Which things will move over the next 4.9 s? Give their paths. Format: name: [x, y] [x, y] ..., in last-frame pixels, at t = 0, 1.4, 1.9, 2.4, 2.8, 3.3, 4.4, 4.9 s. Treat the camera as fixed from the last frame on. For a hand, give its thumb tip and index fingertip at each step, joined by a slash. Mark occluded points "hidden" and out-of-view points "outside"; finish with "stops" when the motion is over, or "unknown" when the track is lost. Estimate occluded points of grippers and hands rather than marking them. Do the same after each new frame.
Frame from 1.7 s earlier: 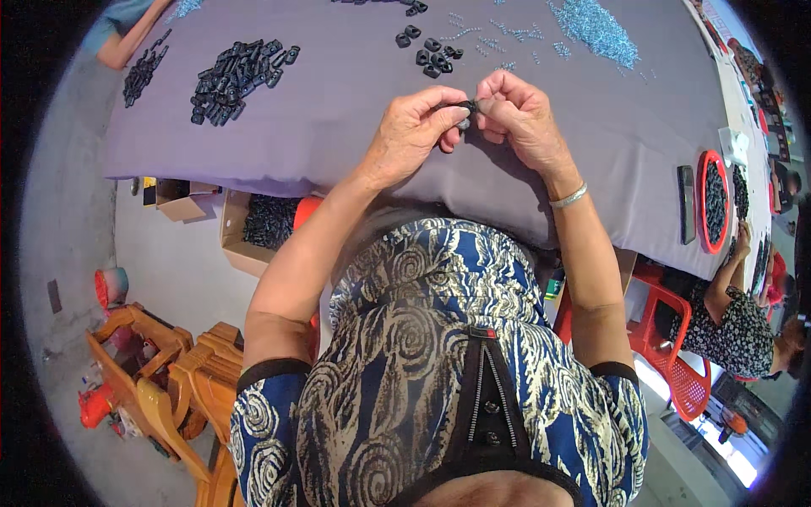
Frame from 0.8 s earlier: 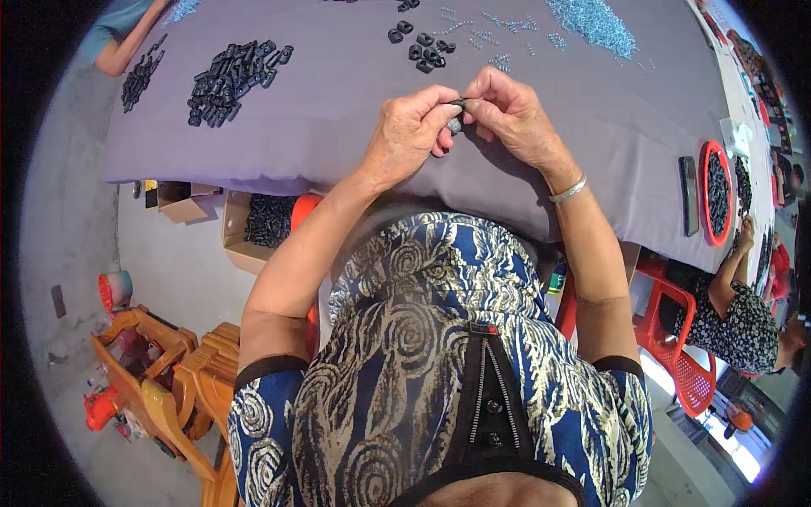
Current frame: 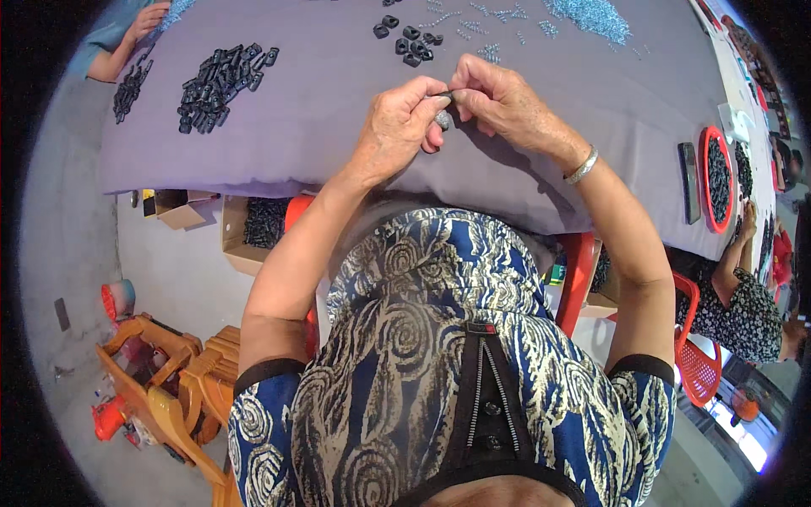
left hand: [444, 100]/[452, 100] [435, 96]/[448, 96] [428, 93]/[441, 82] [431, 91]/[445, 83] [432, 101]/[439, 77] [431, 106]/[440, 88] [400, 87]/[400, 75] [304, 75]/[302, 59]
right hand: [464, 95]/[466, 99] [450, 107]/[446, 80] [434, 68]/[435, 108] [432, 69]/[439, 101] [426, 73]/[407, 98] [425, 87]/[402, 103] [422, 79]/[430, 111] [408, 93]/[440, 115]

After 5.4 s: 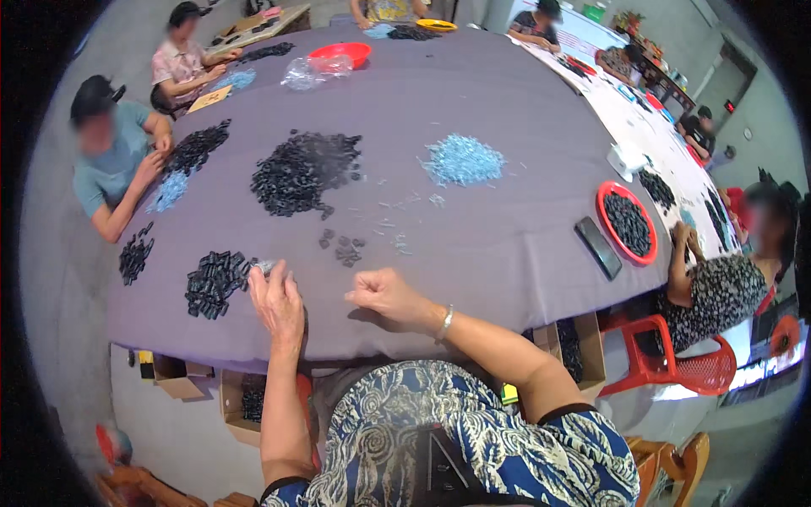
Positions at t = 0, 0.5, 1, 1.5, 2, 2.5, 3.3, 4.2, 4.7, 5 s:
left hand: [285, 279]/[281, 266] [325, 290]/[320, 278] [318, 304]/[316, 289] [374, 285]/[375, 281] [374, 299]/[375, 294] [377, 299]/[377, 293] [378, 299]/[379, 296] [379, 304]/[378, 297] [349, 279]/[348, 263] [322, 273]/[318, 256]
right hand: [345, 296]/[371, 301] [342, 309]/[366, 306] [354, 340]/[375, 327] [418, 261]/[435, 266] [426, 266]/[443, 274] [424, 273]/[441, 280] [429, 259]/[442, 273] [425, 267]/[441, 276] [443, 252]/[442, 250] [409, 255]/[409, 259]

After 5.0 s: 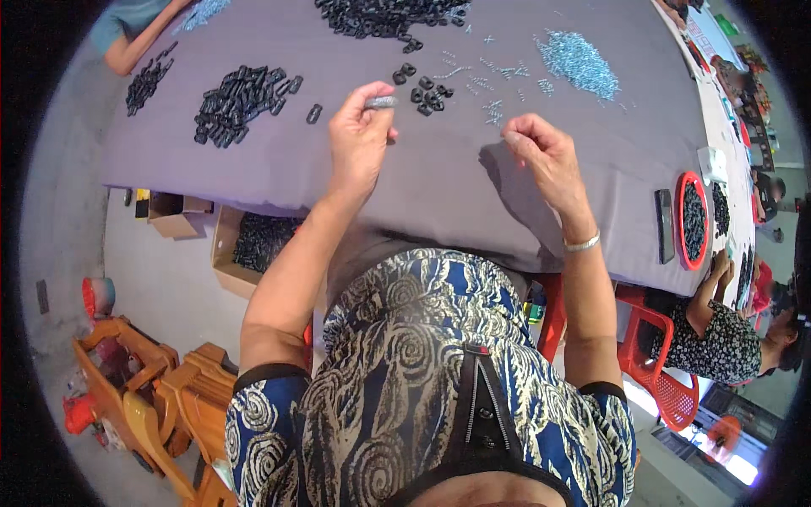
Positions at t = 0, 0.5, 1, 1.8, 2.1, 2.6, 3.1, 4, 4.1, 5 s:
black plastic buckle frame: [424, 109] [423, 111] [442, 126] [442, 126] [439, 127] [435, 130] [446, 135] [430, 113] [427, 113] [435, 126]
small metal pin: hidden hidden hidden hidden hidden hidden hidden hidden [451, 106] [441, 121]
left hand: [392, 113]/[393, 92] [399, 113]/[402, 95] [401, 115]/[402, 94] [405, 121]/[412, 104] [407, 122]/[414, 105] [431, 137]/[432, 114] [441, 139]/[444, 134] [425, 120]/[429, 113] [425, 121]/[429, 113] [438, 133]/[437, 123]
right hand: [511, 133]/[507, 136] [435, 111]/[430, 104] [463, 106]/[463, 97] [466, 122]/[466, 113] [452, 135]/[453, 123] [451, 141]/[453, 131] [455, 142]/[454, 134] [475, 99]/[474, 94] [463, 109]/[461, 106] [452, 116]/[450, 115]

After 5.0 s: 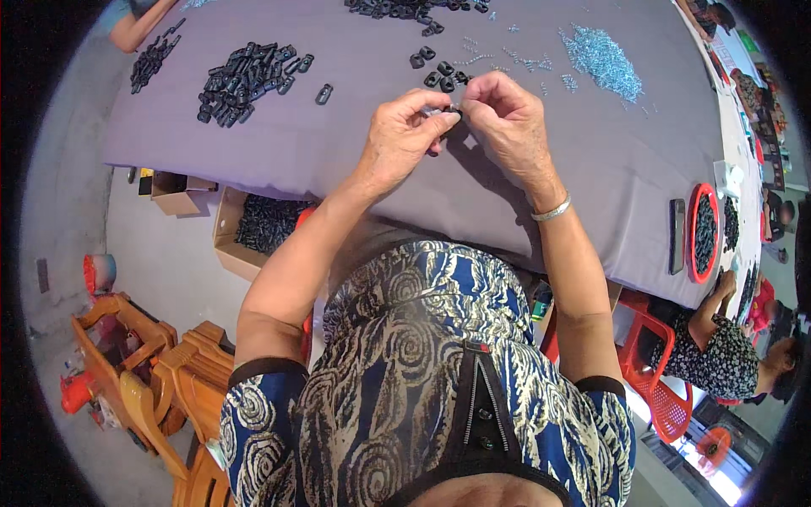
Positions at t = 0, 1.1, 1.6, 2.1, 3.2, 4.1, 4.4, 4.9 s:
black plastic buckle frame: [451, 112] [450, 113] [453, 108] [437, 91] [449, 103] [456, 114] stops
left hand: [454, 120]/[454, 110] [453, 124]/[454, 112] [449, 117]/[457, 108] [432, 100]/[441, 91] [444, 108]/[452, 102] [452, 116]/[463, 113] stops
right hand: [470, 103]/[469, 102] [473, 105]/[470, 102] [472, 103]/[469, 100] [462, 105]/[454, 92] [492, 119]/[488, 110] [479, 107]/[474, 107] [479, 110]/[479, 110] [484, 110]/[484, 113]

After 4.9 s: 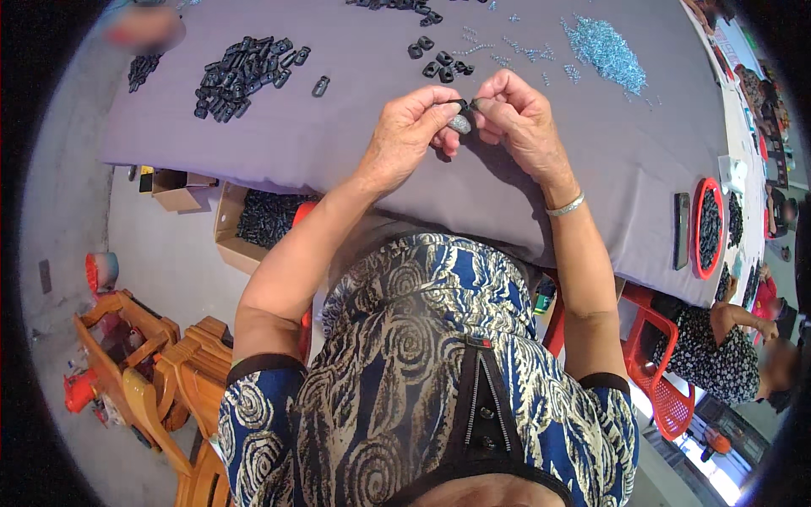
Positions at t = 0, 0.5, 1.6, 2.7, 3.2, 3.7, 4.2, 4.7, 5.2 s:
small black plastic clip piece: [473, 104] [469, 105] [468, 109] [498, 122] [490, 124] [482, 114] [473, 104] stops
right hand: [484, 99]/[484, 103] [475, 105]/[476, 108] [474, 110]/[475, 112] [512, 137]/[508, 126] [503, 134]/[499, 125] [505, 137]/[506, 128] [482, 107]/[477, 104] stops

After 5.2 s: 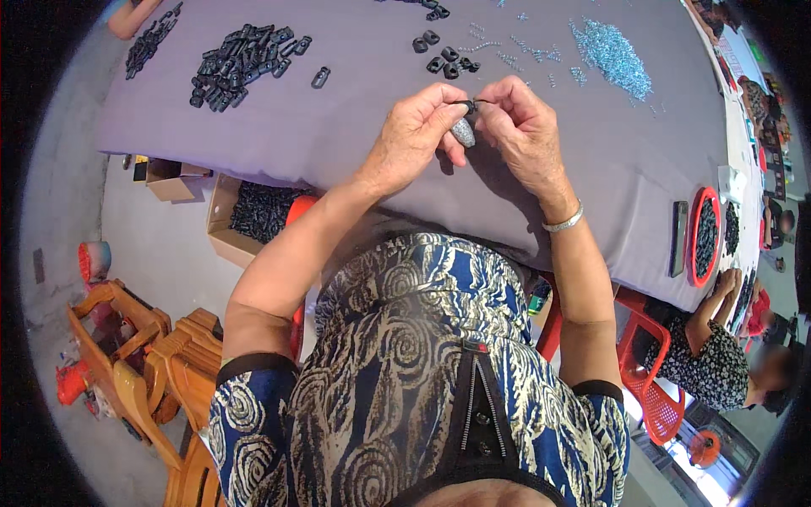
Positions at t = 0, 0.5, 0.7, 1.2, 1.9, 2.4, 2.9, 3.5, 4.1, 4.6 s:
black plastic buckle frame: [463, 104] [464, 104] [462, 105] [460, 113] [462, 115] [464, 121] [483, 170] [455, 169] [387, 140] [468, 141]
small black plastic clip piece: [473, 105] [473, 103] [471, 106] [469, 113] [474, 117] [473, 123] [491, 169] [468, 168] [401, 137] [477, 141]
left hand: [461, 107]/[472, 110] [462, 107]/[474, 112] [460, 108]/[472, 112] [460, 117]/[467, 120] [462, 120]/[467, 121] [468, 127]/[470, 128] [484, 178]/[486, 163] [446, 172]/[451, 161] [390, 148]/[392, 138] [453, 139]/[462, 128]
right hand: [485, 106]/[482, 106] [485, 105]/[481, 109] [484, 103]/[481, 111] [477, 112]/[477, 120] [477, 116]/[473, 122] [484, 126]/[481, 129] [500, 164]/[499, 172] [483, 215]/[481, 205] [418, 227]/[413, 216] [504, 123]/[465, 143]

